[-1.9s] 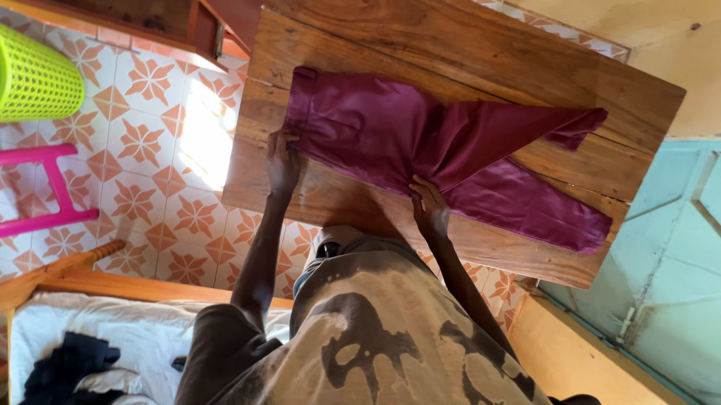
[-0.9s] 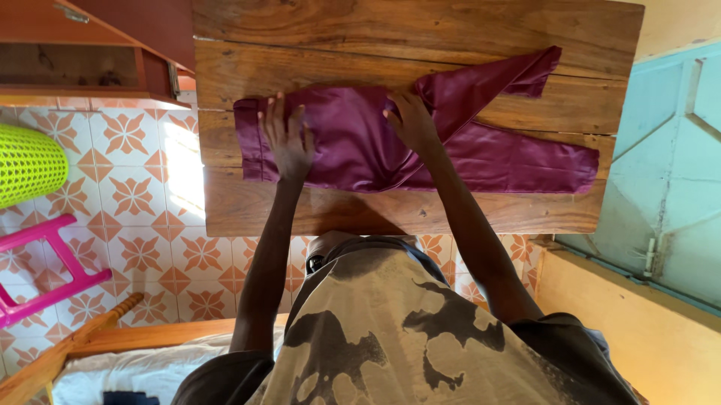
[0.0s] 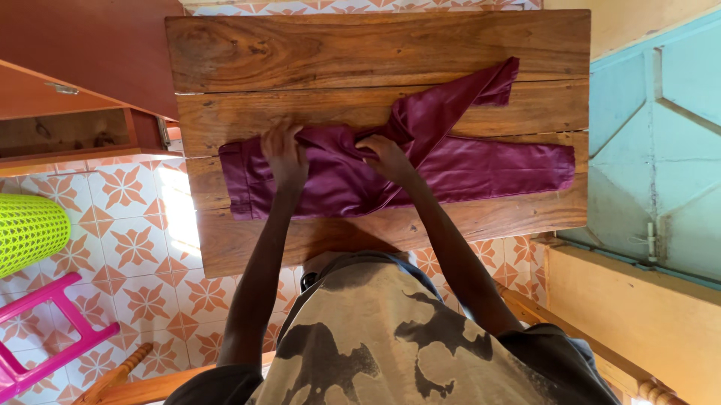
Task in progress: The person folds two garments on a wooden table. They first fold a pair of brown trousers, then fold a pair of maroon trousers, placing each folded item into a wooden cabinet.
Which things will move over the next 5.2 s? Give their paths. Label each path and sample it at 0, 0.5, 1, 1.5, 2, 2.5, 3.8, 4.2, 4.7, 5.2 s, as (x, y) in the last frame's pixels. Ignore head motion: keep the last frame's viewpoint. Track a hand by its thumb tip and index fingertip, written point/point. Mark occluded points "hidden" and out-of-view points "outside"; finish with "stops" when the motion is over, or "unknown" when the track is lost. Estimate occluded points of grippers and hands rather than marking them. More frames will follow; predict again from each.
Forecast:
maroon trousers: (383, 169) (382, 170) (385, 172) (384, 167) (386, 167) (383, 162) (389, 161) (387, 161) (393, 158) (410, 160)
left hand: (298, 142)/(301, 126) (342, 136)/(355, 141) (342, 128)/(350, 122) (337, 113)/(347, 107) (296, 131)/(300, 120) (268, 153)/(257, 135) (406, 147)/(400, 127) (472, 139)/(475, 115) (477, 118)/(466, 95) (516, 152)/(517, 126)
right hand: (364, 160)/(358, 144) (374, 166)/(361, 155) (365, 165)/(370, 139) (366, 152)/(377, 142) (357, 131)/(376, 132) (338, 104)/(350, 103) (471, 144)/(492, 131) (477, 154)/(493, 136) (507, 149)/(527, 131) (556, 117)/(518, 117)

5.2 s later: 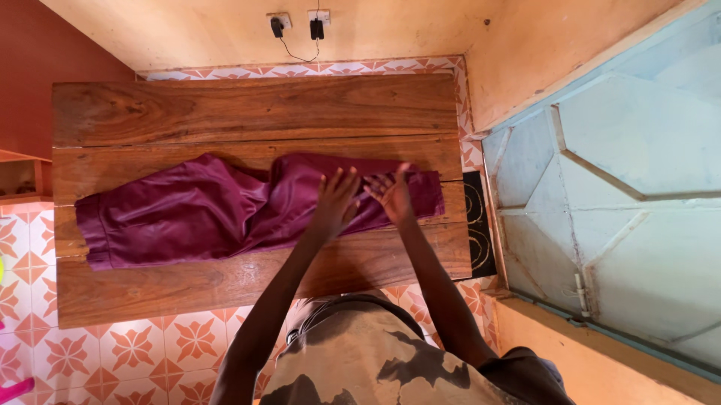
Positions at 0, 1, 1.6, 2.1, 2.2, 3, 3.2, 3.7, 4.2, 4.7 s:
maroon trousers: (254, 208) (252, 210) (255, 209) (257, 208) (258, 207) (259, 209) (261, 208) (263, 206) (265, 208) (285, 206)
left hand: (359, 202)/(358, 177) (375, 246)/(386, 232) (369, 238)/(382, 222) (327, 189)/(320, 169) (326, 188)/(317, 167) (393, 222)/(395, 191) (400, 223)/(406, 193) (409, 224)/(406, 182) (413, 224)/(411, 182) (424, 191)/(423, 182)
right hand: (404, 168)/(379, 168) (430, 188)/(440, 190) (440, 192)/(443, 180) (442, 192)/(445, 179) (442, 191)/(445, 178) (441, 189)/(443, 175) (440, 191)/(439, 179) (423, 189)/(432, 175) (438, 208)/(441, 213) (429, 206)/(445, 187)

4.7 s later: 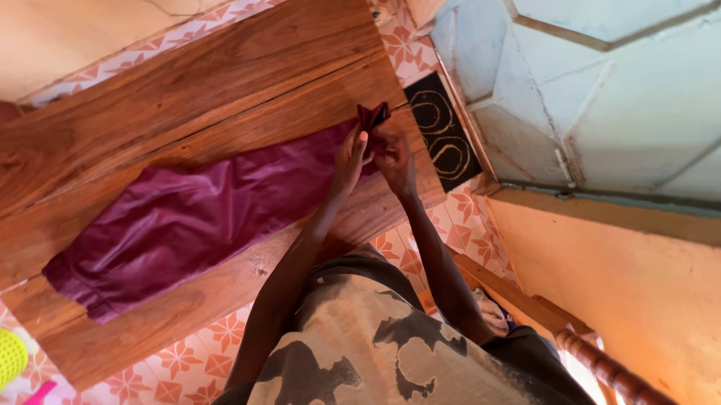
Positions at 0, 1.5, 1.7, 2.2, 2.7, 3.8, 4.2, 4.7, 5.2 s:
maroon trousers: (220, 211) (205, 216) (189, 222) (181, 227) (206, 212) (224, 195) (216, 199) (211, 204) (211, 204)
left hand: (364, 135)/(364, 122) (203, 191)/(219, 195) (154, 219)/(172, 222) (102, 254)/(117, 245) (128, 247)/(141, 241) (137, 236)/(148, 221) (131, 246)/(121, 242) (179, 227)/(151, 211) (179, 228)/(151, 213)
right hand: (374, 152)/(383, 125) (236, 240)/(227, 210) (207, 230)/(206, 204) (190, 222)/(192, 201) (237, 213)/(235, 191) (232, 191)/(219, 171) (239, 193)/(229, 171) (203, 219)/(189, 199) (261, 172)/(263, 148)

